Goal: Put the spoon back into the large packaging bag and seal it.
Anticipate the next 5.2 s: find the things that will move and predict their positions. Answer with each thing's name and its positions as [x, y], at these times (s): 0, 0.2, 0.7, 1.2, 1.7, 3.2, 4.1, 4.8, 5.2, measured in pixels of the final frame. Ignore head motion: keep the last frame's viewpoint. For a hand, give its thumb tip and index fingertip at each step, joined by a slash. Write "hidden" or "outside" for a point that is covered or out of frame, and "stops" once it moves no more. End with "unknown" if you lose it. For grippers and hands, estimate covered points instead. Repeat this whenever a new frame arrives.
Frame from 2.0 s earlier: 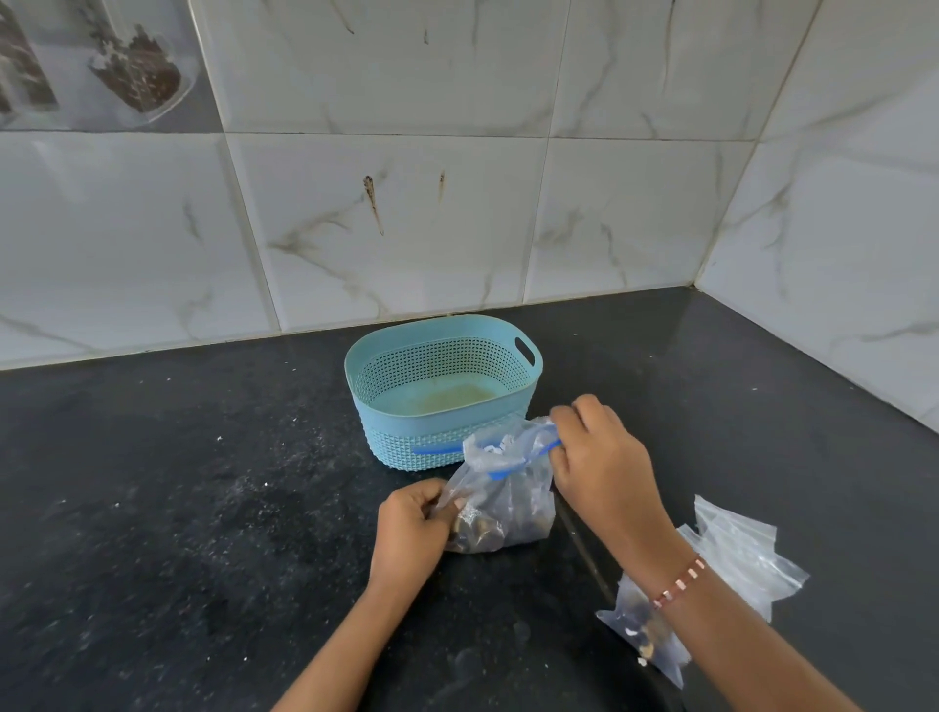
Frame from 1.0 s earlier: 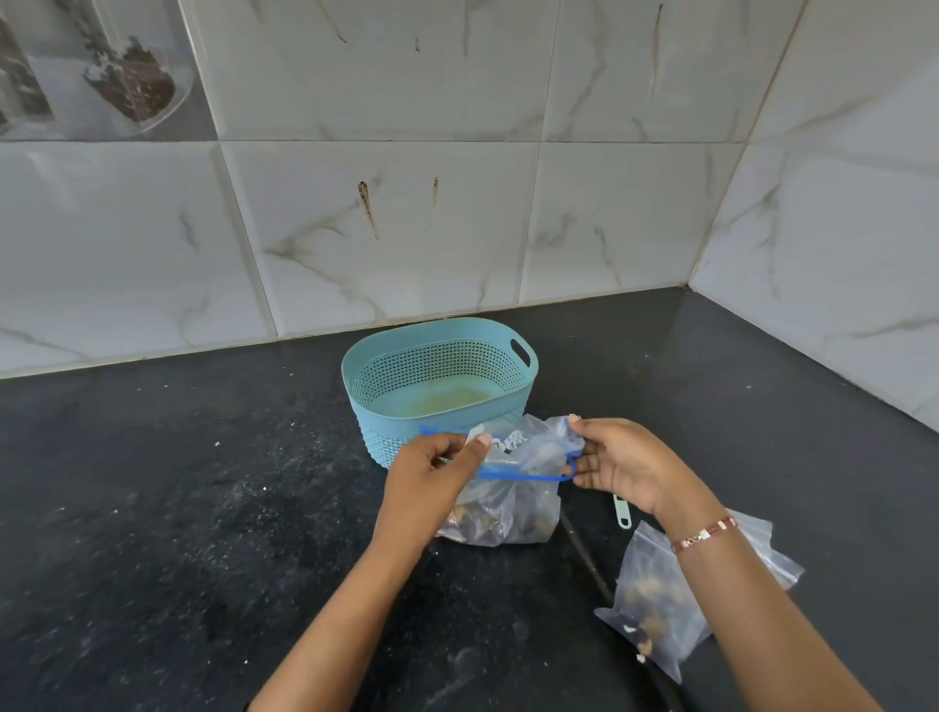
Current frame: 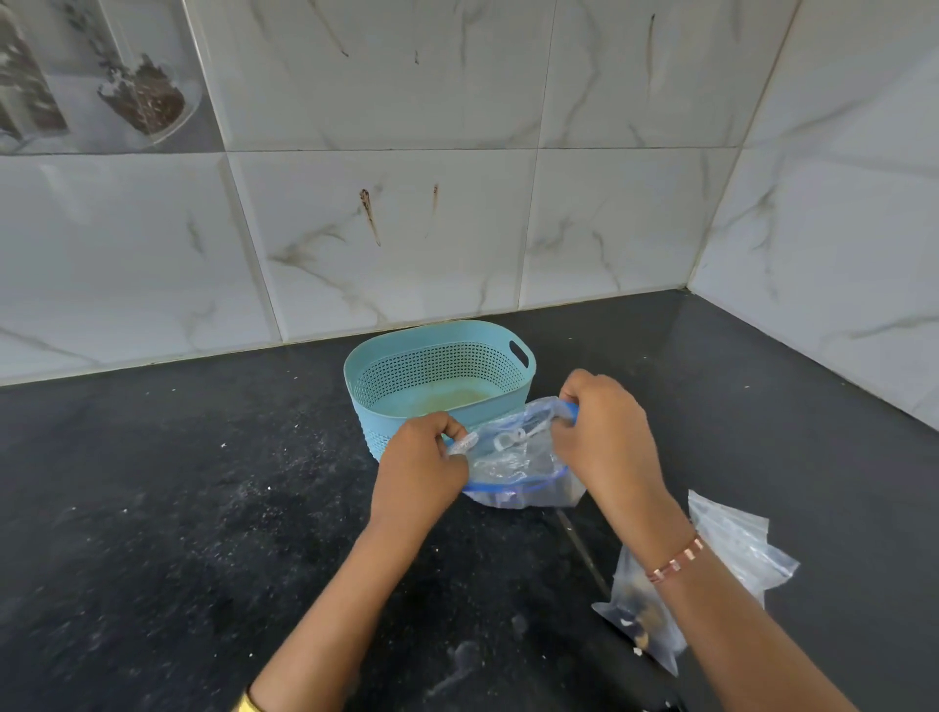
large zip bag with blue seal: [516, 458] [508, 459] [508, 476] [502, 484] [504, 484] [493, 509] [531, 506] [507, 511] [506, 504]
left hand: [452, 457]/[469, 445] [459, 439]/[468, 438] [439, 446]/[451, 440] [423, 421]/[430, 411] [480, 507]/[471, 480] [446, 422]/[479, 449] [512, 421]/[480, 386] [530, 391]/[528, 388] [575, 359]/[535, 365]
right hand: [563, 415]/[566, 414] [572, 430]/[551, 418] [568, 439]/[574, 441] [568, 427]/[552, 411] [554, 450]/[544, 429] [545, 473]/[549, 462] [540, 434]/[567, 469] [527, 447]/[568, 499] [510, 440]/[511, 447]

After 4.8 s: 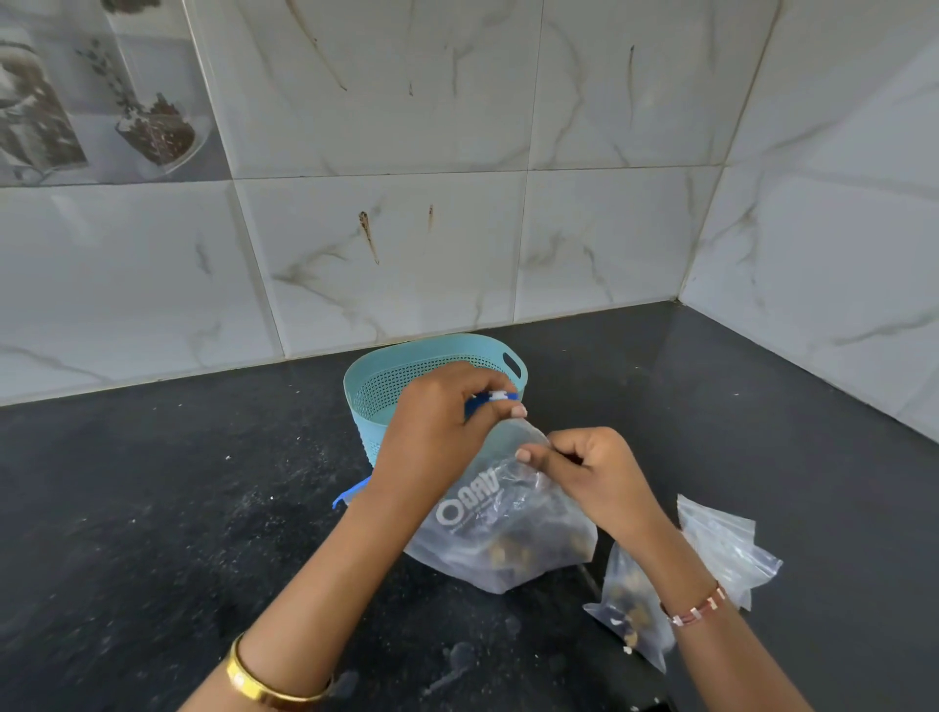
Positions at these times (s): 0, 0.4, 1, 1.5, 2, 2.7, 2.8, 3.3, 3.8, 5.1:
large zip bag with blue seal: [496, 511] [494, 504] [476, 496] [464, 489] [461, 486] [487, 472] [487, 472] [492, 475] [489, 476] [500, 527]
left hand: [516, 398]/[514, 395] [554, 367]/[520, 373] [556, 371]/[519, 374] [522, 376]/[531, 355] [522, 372]/[523, 375] [417, 389]/[423, 389] [420, 389]/[424, 386] [413, 396]/[417, 389] [429, 415]/[421, 378] [433, 495]/[427, 489]
right hand: [515, 452]/[553, 498] [498, 444]/[500, 451] [487, 460]/[486, 468] [530, 402]/[519, 402] [535, 373]/[526, 376] [586, 371]/[577, 375] [580, 367]/[571, 368] [568, 366]/[562, 371] [572, 385]/[566, 372] [559, 511]/[592, 552]

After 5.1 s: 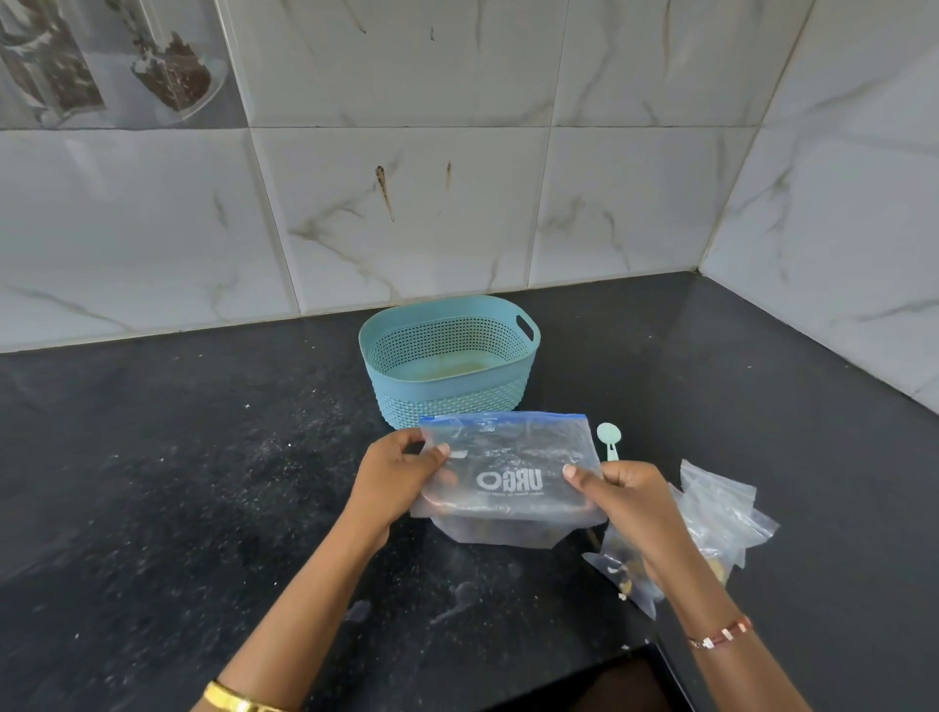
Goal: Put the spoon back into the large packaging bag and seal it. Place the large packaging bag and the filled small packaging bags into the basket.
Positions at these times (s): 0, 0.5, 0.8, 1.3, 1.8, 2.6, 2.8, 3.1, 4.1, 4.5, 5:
large zip bag with blue seal: [508, 480] [498, 509] [498, 504] [501, 416] [456, 286] [446, 356] [448, 346] [447, 357] [444, 339] stops
small clear filled zip bags: [628, 565] [628, 565] [628, 565] [628, 565] [628, 565] [628, 565] [628, 565] [628, 565] [628, 565] [628, 565] [653, 549]
left hand: [444, 447]/[438, 442] [487, 505]/[495, 483] [435, 509]/[454, 503] [434, 415]/[439, 408] [401, 298]/[399, 289] [394, 350]/[407, 354] [392, 338]/[405, 340] [396, 350]/[405, 347] [538, 339]/[537, 323] [629, 466]/[626, 456] [642, 515]/[628, 514]
right hand: [565, 467]/[595, 507] [493, 516]/[503, 478] [559, 511]/[557, 505] [566, 398]/[562, 376] [516, 283]/[518, 273] [474, 341]/[467, 327] [478, 319]/[475, 324] [482, 341]/[471, 339] [547, 325]/[542, 309] [661, 441]/[654, 433] [693, 520]/[691, 506]

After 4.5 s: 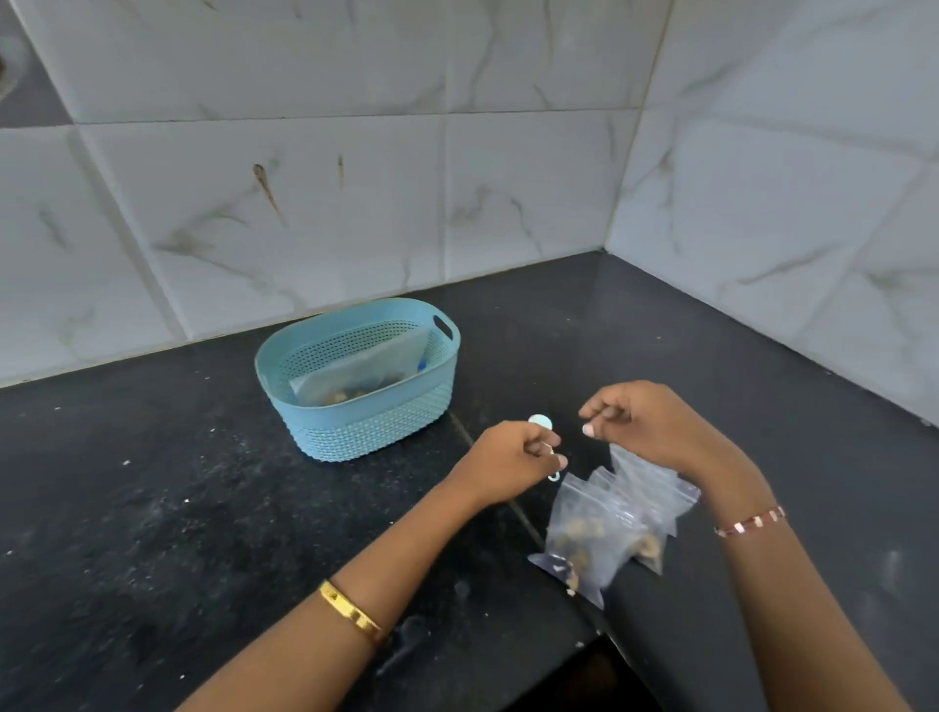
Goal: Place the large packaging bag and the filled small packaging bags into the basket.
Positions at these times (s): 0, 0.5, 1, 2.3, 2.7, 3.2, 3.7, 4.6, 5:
small clear filled zip bags: [584, 537] [580, 538] [553, 458] [389, 364] [386, 377] [379, 378] [361, 378] stops
left hand: [563, 460]/[559, 449] [580, 505]/[567, 507] [544, 428]/[543, 433] [358, 357]/[360, 336] [351, 378]/[362, 367] [317, 364]/[333, 357] [430, 330]/[433, 335] [643, 484]/[629, 471] [631, 488]/[628, 487]
right hand: [589, 430]/[582, 422] [627, 500]/[624, 486] [588, 430]/[562, 437] [403, 325]/[397, 329] [405, 347]/[396, 351] [414, 329]/[400, 338] [457, 320]/[448, 324] [658, 465]/[663, 444] [653, 475]/[659, 473]

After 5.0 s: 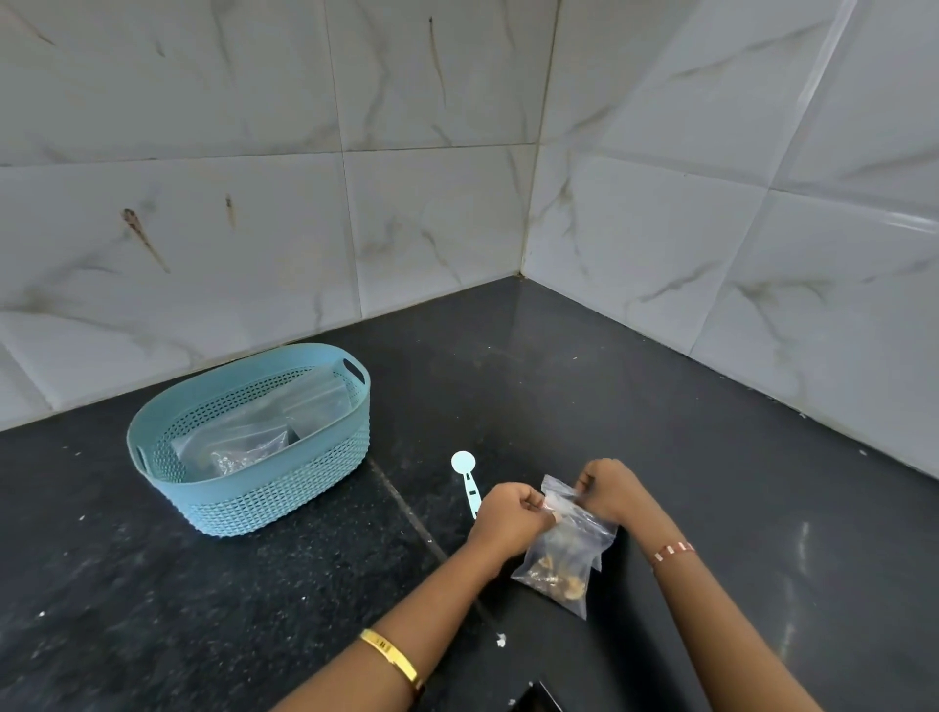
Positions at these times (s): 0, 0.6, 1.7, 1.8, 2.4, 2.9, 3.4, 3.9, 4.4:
small clear filled zip bags: [565, 551] [503, 491] [243, 422] [251, 422] [262, 430] [248, 444] stops
mint green measuring spoon: [469, 484] [469, 484] [469, 484] [469, 484] [469, 484] [469, 484] [467, 483] [386, 497] [305, 518]
left hand: [553, 517]/[549, 517] [473, 461]/[481, 460] [214, 429]/[219, 398] [213, 434]/[235, 404] [221, 443]/[235, 435] [256, 406]/[259, 400] [439, 489]/[444, 473] [375, 480]/[371, 480] [287, 530]/[286, 504]
right hand: [576, 498]/[580, 496] [512, 440]/[510, 435] [297, 388]/[291, 385] [303, 397]/[296, 398] [314, 402]/[301, 409] [328, 374]/[315, 375] [465, 473]/[476, 484] [402, 501]/[402, 509] [361, 531]/[353, 529]

